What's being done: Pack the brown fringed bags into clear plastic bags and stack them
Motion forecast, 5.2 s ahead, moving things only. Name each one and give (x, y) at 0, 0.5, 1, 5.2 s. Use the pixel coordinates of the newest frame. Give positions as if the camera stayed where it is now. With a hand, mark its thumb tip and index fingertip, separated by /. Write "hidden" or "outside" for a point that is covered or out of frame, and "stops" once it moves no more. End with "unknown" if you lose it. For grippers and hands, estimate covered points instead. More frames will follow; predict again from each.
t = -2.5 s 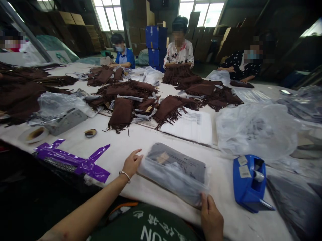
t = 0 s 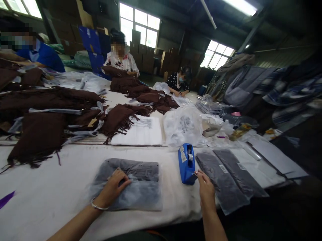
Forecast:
brown bag packed in clear plastic: (130, 184) (129, 183) (130, 187) (224, 177)
right hand: (199, 174)/(196, 173) (201, 172)/(203, 166) (184, 183)/(191, 171) (220, 178)/(219, 170)

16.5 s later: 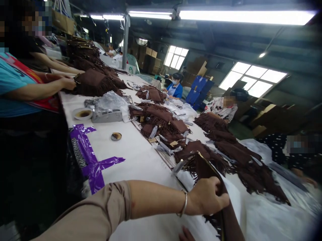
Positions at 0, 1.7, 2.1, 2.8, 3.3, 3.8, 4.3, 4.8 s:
brown fringed bag: (216, 194) (230, 220) (213, 232) (234, 230) outside outside outside outside
left hand: (229, 198)/(225, 194) (220, 189)/(213, 182) (191, 208)/(194, 209) (185, 174)/(186, 172) (155, 217)/(157, 214) (134, 191)/(138, 188) (119, 215)/(121, 209) outside

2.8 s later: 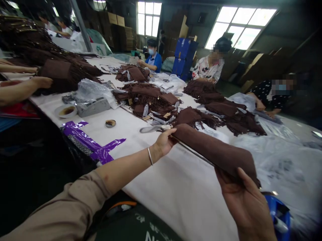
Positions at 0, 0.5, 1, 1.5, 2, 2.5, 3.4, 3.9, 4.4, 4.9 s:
brown fringed bag: (214, 151) (187, 183) (187, 182) (191, 190) (192, 194) (190, 187) (187, 185) (184, 188) (185, 185) (187, 189)
left hand: (175, 131)/(177, 129) (161, 169)/(162, 167) (139, 158)/(142, 155) (132, 175)/(133, 172) (166, 202)/(162, 208) (147, 181)/(150, 188) (164, 166)/(168, 161) (186, 204)/(194, 184) (198, 219)/(213, 216) (197, 220)/(216, 223)
right hand: (239, 168)/(241, 158) (205, 209)/(204, 200) unknown

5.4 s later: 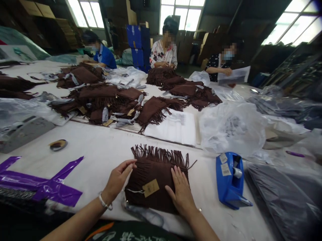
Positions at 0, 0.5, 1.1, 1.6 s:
brown fringed bag: (157, 184) (159, 182) (159, 176) (161, 186)
left hand: (134, 168)/(137, 164) (139, 153)/(143, 160) (158, 149)/(163, 157) (150, 202)/(159, 193)
right hand: (169, 187)/(171, 171) (193, 164)/(186, 167) (174, 154)/(168, 154) (190, 181)/(178, 174)

